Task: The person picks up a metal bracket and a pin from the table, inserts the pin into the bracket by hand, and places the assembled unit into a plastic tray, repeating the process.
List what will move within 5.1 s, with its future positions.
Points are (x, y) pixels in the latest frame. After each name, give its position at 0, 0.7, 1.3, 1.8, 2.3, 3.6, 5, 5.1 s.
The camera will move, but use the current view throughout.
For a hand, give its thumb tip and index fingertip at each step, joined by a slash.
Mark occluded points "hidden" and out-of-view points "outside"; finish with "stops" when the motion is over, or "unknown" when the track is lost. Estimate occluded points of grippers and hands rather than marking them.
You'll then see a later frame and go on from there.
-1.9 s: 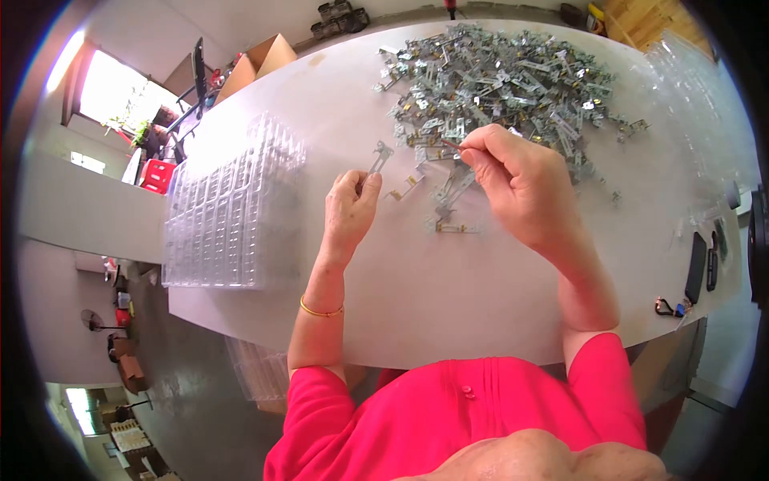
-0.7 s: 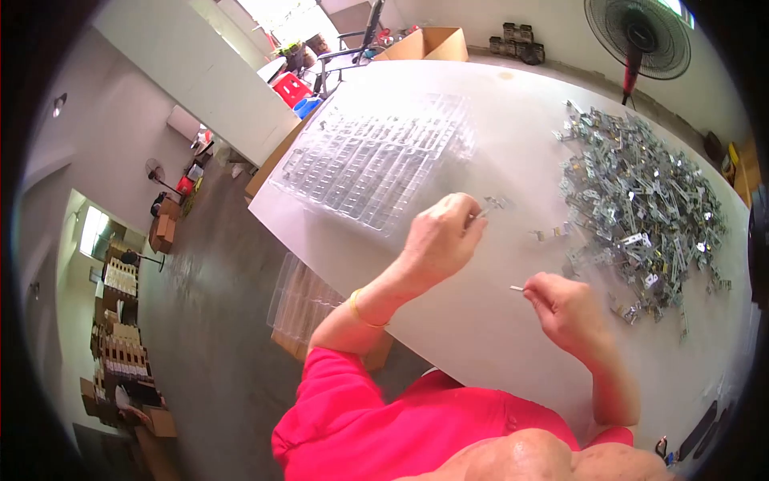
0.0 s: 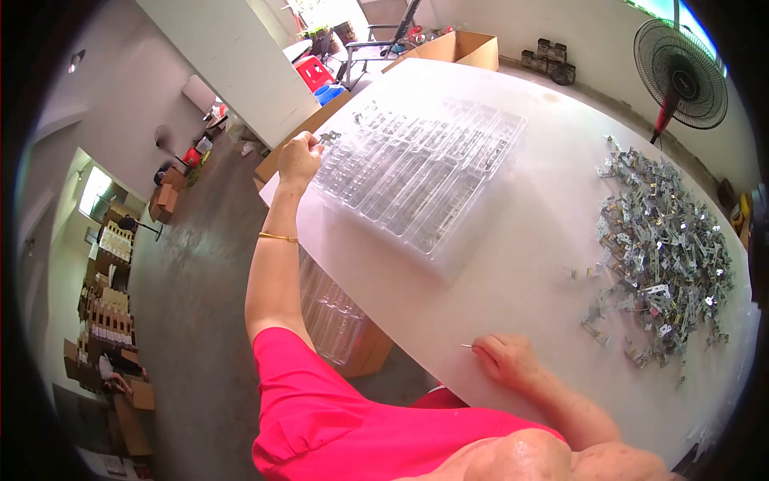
thin metal pin: (467, 345) (468, 347) (463, 352) (484, 387) (485, 386) (594, 312) stops
metal bracket: (592, 331) (592, 331) (592, 331) (592, 331) (601, 338) (575, 300) stops
left hand: (321, 146)/(316, 145) (331, 150)/(324, 150) (500, 250)/(504, 243) (595, 332)/(599, 325) (592, 335)/(592, 334) (577, 312)/(581, 294) stops
right hand: (477, 351)/(479, 349) (478, 353)/(480, 349) (477, 360)/(476, 355) (493, 392)/(496, 390) (494, 392)/(499, 389) (593, 324)/(592, 325) stops

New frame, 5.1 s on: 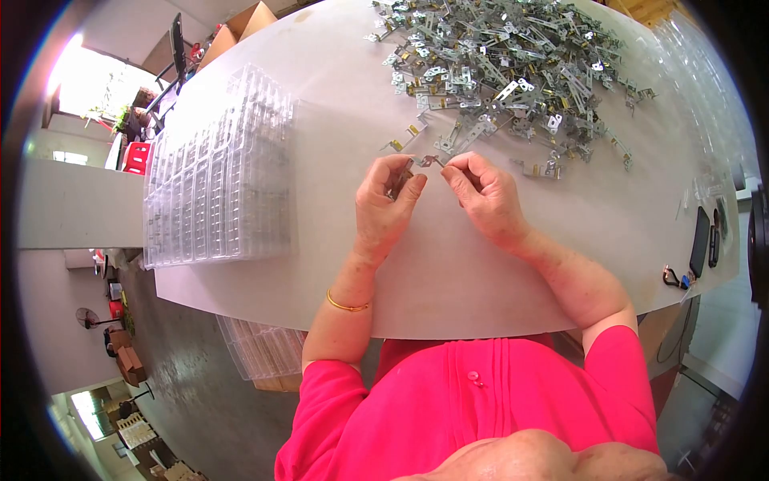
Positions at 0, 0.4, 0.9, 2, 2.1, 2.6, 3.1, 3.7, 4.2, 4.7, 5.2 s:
thin metal pin: (439, 162) (435, 159) (456, 145) (449, 151) (449, 151) (435, 174) (432, 178) (442, 160) (438, 167) (434, 176) (441, 170)
metal bracket: (411, 170) (424, 176) (446, 196) (412, 162) (412, 174) (418, 188) (420, 186) (412, 180) (413, 184) (440, 191) (431, 186)
left hand: (422, 179)/(412, 162) (428, 183)/(424, 163) (446, 204)/(451, 185) (388, 165)/(410, 148) (385, 165)/(412, 162) (409, 169)/(425, 185) (430, 182)/(428, 194) (396, 163)/(417, 182) (404, 170)/(417, 188) (444, 197)/(435, 197) (443, 193)/(430, 190)
right hand: (447, 173)/(449, 175) (451, 166)/(444, 169) (459, 159)/(457, 165) (456, 159)/(452, 166) (457, 161)/(457, 165) (449, 186)/(453, 182) (448, 190)/(449, 183) (455, 172)/(457, 175) (452, 176)/(456, 177) stops

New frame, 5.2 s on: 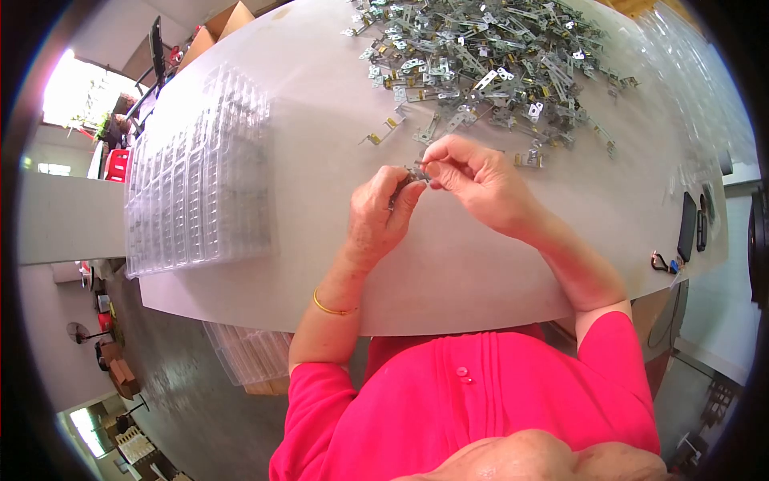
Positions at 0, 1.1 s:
left hand: (423, 185)/(409, 182) (416, 178)/(404, 158)

